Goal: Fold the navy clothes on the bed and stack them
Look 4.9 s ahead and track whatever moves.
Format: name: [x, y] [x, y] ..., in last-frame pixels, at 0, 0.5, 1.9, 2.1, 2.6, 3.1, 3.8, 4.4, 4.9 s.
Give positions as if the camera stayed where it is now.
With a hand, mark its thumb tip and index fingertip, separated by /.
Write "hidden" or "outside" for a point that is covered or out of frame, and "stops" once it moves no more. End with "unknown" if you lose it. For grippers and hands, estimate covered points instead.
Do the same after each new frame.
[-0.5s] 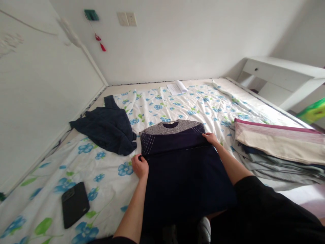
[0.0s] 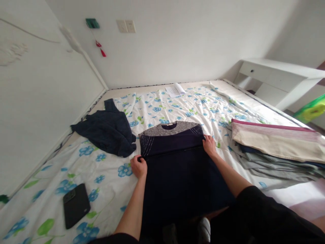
left hand: [141, 159]/[141, 156] [141, 156]/[141, 156] [152, 143]/[145, 140] [150, 138]/[142, 136] [164, 136]/[161, 130] [198, 148]/[199, 140] [146, 173]/[141, 166] [145, 189]/[133, 182] [143, 216]/[141, 212]

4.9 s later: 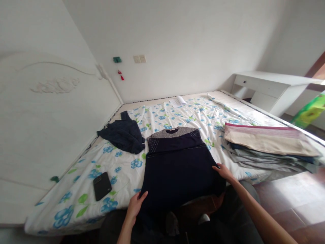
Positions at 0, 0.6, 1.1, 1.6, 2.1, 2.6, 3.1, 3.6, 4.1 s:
navy sweater with gray speckled shoulders: [179, 165] [179, 164] [178, 163] [178, 163] [177, 162] [178, 161] [178, 167] [180, 171] [180, 171]
left hand: [149, 189]/[148, 190] [147, 205]/[142, 210] [142, 169]/[144, 171] [150, 149]/[151, 152] [156, 144]/[154, 144] [145, 153]/[143, 153] [147, 177]/[146, 175] [145, 183]/[141, 182] [155, 166]/[149, 166]
right hand: [210, 166]/[213, 167] [213, 169]/[214, 169] [208, 149]/[207, 150] [204, 143]/[204, 143] [193, 138]/[195, 136] [207, 144]/[207, 142] [209, 164]/[210, 164] [214, 169]/[217, 168] unknown

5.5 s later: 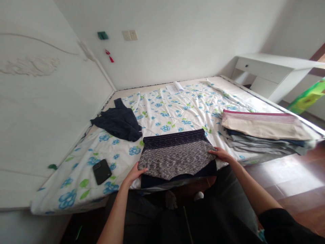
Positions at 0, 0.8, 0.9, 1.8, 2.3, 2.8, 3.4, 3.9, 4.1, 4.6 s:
left hand: [148, 167]/[145, 162] [161, 183]/[162, 180] [162, 181]/[162, 180] [163, 182]/[165, 182] [164, 179]/[167, 178] [171, 172]/[167, 179] [156, 144]/[151, 139] [155, 146]/[152, 140] [152, 147]/[152, 141] [153, 145]/[152, 140]

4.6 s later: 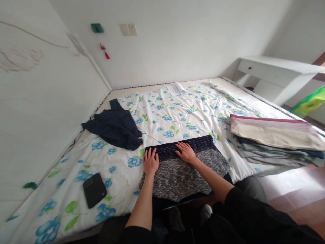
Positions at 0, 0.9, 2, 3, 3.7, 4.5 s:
left hand: [156, 154]/[155, 148] [156, 154]/[155, 148] [156, 155]/[155, 148] [156, 155]/[155, 148] [155, 159]/[150, 152] [148, 177]/[148, 177]
right hand: [176, 151]/[175, 145] [203, 138]/[205, 135] [207, 140]/[212, 143] [166, 153]/[167, 144] [209, 148]/[210, 142] [220, 159]/[220, 157]

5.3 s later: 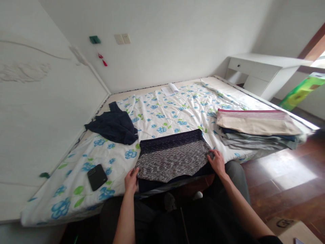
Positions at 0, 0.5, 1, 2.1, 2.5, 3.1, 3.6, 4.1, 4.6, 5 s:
left hand: [139, 166]/[137, 167] [138, 166]/[138, 167] [139, 169]/[134, 167] [162, 182]/[165, 177] [161, 184]/[163, 183] [165, 156]/[164, 151] [153, 146]/[146, 142] [153, 146]/[150, 141] stops
right hand: [209, 155]/[210, 151] [211, 152]/[213, 150] [211, 152]/[213, 151] [196, 172]/[191, 171] [193, 175]/[190, 175] [198, 151]/[200, 144] [202, 150]/[206, 143] [156, 145]/[154, 139] [185, 139]/[186, 133] [187, 135]/[190, 131]

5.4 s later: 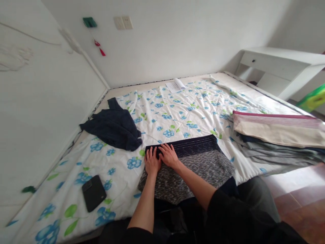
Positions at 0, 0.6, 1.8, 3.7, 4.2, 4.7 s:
navy sweater with gray speckled shoulders: [185, 167] [185, 167] [185, 166] [203, 210] [270, 107] [285, 125]
left hand: [158, 155]/[156, 147] [160, 152]/[155, 146] [159, 153]/[155, 146] [143, 201]/[136, 183] [239, 92]/[228, 95] [203, 151]/[200, 150]
right hand: [160, 153]/[158, 147] [207, 143]/[207, 137] [213, 147]/[217, 152] [277, 193]/[264, 187] outside [296, 168]/[292, 169]

